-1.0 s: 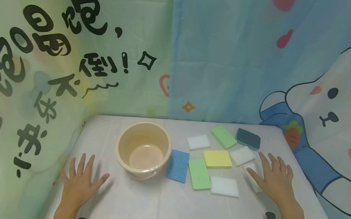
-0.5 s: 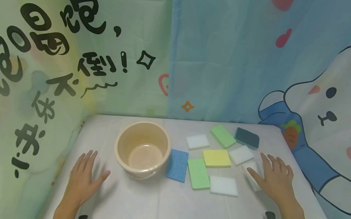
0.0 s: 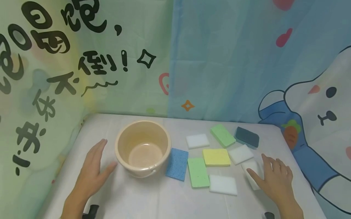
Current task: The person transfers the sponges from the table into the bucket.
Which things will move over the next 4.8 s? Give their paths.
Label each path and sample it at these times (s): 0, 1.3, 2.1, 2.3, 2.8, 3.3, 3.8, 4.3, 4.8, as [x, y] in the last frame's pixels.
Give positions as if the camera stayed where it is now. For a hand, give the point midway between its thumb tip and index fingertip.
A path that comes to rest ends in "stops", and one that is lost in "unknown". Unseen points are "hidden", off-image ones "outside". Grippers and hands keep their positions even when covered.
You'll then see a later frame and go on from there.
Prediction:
white sponge: [252, 173] [252, 173] [255, 174] [256, 174] [248, 163] [235, 156] [223, 148] [201, 138] [171, 130]
left hand: [127, 147] [139, 145] unknown
right hand: [261, 160] [263, 177] [265, 180] [266, 179] [259, 168] [247, 159] [236, 151] [217, 141] [191, 133]

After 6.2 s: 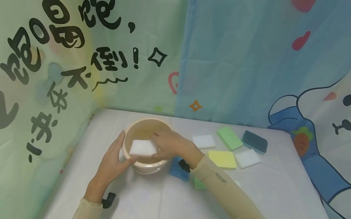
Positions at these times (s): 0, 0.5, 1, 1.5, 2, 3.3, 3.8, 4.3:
white sponge: [144, 148] [153, 158] stops
white sponge: [247, 158] [247, 158] [247, 158] [247, 158] [247, 158] [250, 157] [251, 157] [241, 150]
right hand: [165, 145] [174, 134] [204, 136] [234, 142] [256, 152] [257, 162] [260, 159] [250, 151]

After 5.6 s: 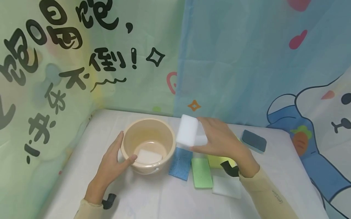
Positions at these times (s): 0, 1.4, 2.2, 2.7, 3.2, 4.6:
white sponge: [187, 130] [142, 152] stops
right hand: [203, 132] [160, 143] [188, 137] [216, 145] [225, 160] [243, 185]

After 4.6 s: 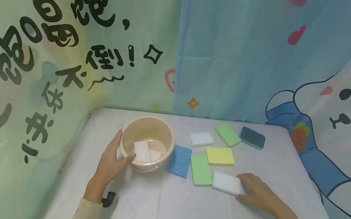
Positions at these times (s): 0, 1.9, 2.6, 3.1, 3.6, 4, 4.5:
white sponge: [227, 183] [197, 140] [169, 130] [155, 132] [153, 140] [154, 143] [154, 143]
right hand: [242, 181] [216, 142] [192, 132] [179, 131] [173, 135] [177, 130] [201, 128]

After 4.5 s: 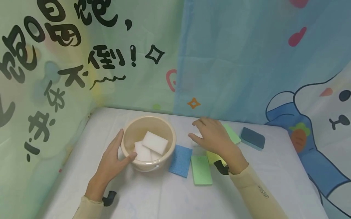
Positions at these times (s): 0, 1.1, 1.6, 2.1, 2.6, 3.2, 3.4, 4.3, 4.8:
yellow sponge: [214, 158] [214, 158] [221, 156] [221, 156] [221, 157] [223, 152] [222, 150] [196, 129] [164, 131]
right hand: [202, 128] [230, 150] [230, 153] [230, 153] [231, 154] [232, 149] [232, 147] [209, 130] [180, 130]

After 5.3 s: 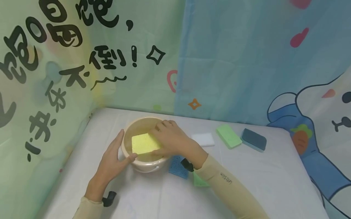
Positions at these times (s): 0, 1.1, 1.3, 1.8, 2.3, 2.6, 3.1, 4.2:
yellow sponge: [147, 144] [149, 153] stops
right hand: [165, 141] [201, 129] [210, 130] [231, 131] [240, 132] [241, 134] [241, 136] [241, 139]

